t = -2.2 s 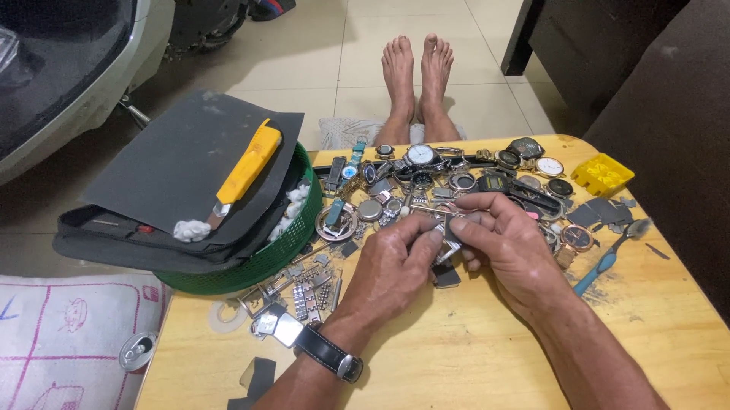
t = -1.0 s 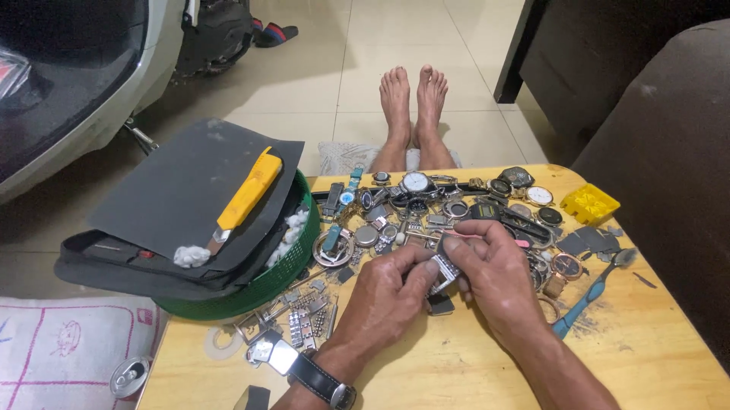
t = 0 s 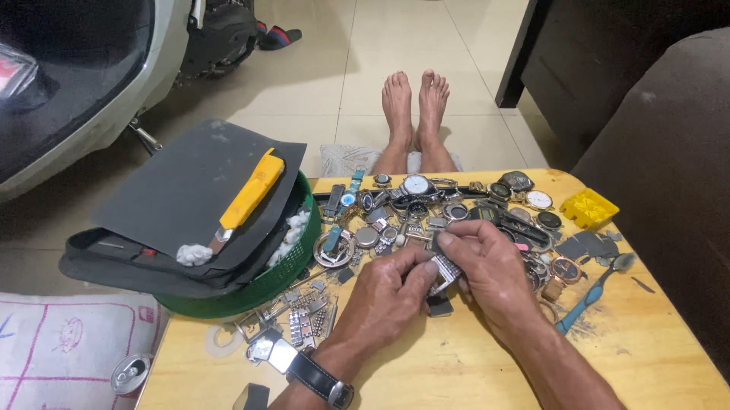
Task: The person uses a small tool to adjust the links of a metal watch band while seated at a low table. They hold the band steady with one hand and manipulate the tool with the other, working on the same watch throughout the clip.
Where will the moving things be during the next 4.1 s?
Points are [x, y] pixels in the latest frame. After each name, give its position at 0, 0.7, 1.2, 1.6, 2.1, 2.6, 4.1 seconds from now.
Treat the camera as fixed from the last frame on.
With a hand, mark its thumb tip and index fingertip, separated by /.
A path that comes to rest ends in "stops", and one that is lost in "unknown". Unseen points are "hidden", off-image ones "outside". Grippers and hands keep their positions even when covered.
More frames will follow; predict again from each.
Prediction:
small dark sandpaper piece: [439, 244] [440, 254] [438, 248] [441, 257] [441, 255] [439, 252] [442, 268]
left hand: [432, 268]/[440, 283] [427, 269]/[436, 275] [429, 270]/[433, 281] [422, 264]/[433, 265] [425, 265]/[436, 266] [425, 266]/[435, 268] [421, 262]/[432, 259]

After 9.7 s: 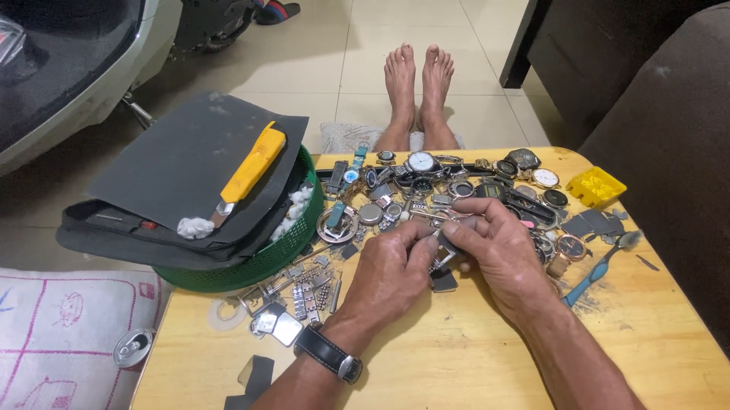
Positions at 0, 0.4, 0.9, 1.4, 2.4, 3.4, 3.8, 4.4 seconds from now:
right hand: [445, 224]/[456, 208] [448, 221]/[447, 212] [452, 222]/[458, 204] [449, 221]/[450, 212] [450, 225]/[444, 208] [452, 217]/[454, 208] [444, 226]/[450, 213] [458, 216]/[461, 207]

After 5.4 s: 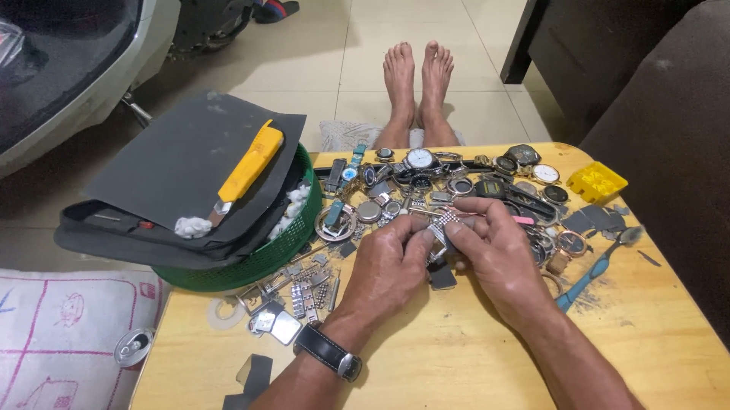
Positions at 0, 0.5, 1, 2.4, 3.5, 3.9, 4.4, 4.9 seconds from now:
silver metal link watch band: [439, 235] [447, 252] [447, 250] [438, 232] [450, 249] [441, 244] [439, 233] [442, 241]

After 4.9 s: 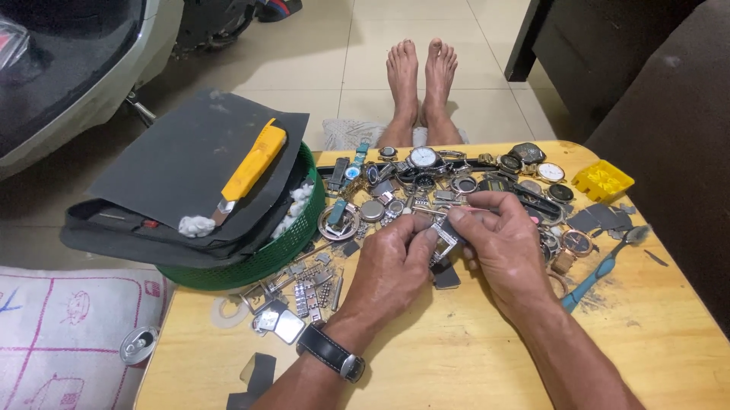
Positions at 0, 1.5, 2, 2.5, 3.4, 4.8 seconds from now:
small dark sandpaper piece: [452, 222] [443, 236] [454, 219] [463, 218] [451, 245] [446, 232]
right hand: [454, 214]/[470, 199] [444, 222]/[458, 204] [455, 211]/[466, 198] [464, 210]/[467, 194] [446, 232]/[453, 206] [446, 223]/[457, 207]

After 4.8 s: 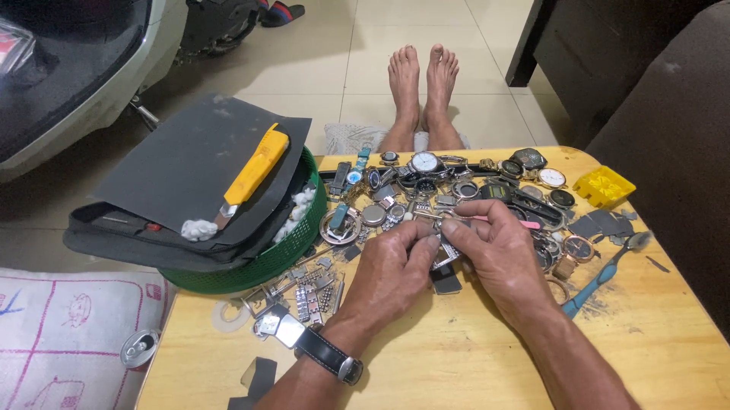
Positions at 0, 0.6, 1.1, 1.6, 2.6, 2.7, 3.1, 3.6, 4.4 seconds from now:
left hand: [428, 242]/[440, 245] [426, 242]/[439, 244] [424, 238]/[436, 238] [433, 247]/[442, 250] [437, 249]/[443, 248] [438, 248]/[445, 248] [437, 246]/[441, 244] [435, 245]/[441, 241] [440, 253]/[448, 250]
right hand: [446, 227]/[457, 211] [446, 227]/[460, 203] [460, 217]/[470, 202] [444, 222]/[463, 204] [451, 227]/[463, 212] [439, 233]/[455, 209] [451, 226]/[454, 215] [445, 226]/[455, 204] [458, 217]/[469, 205]

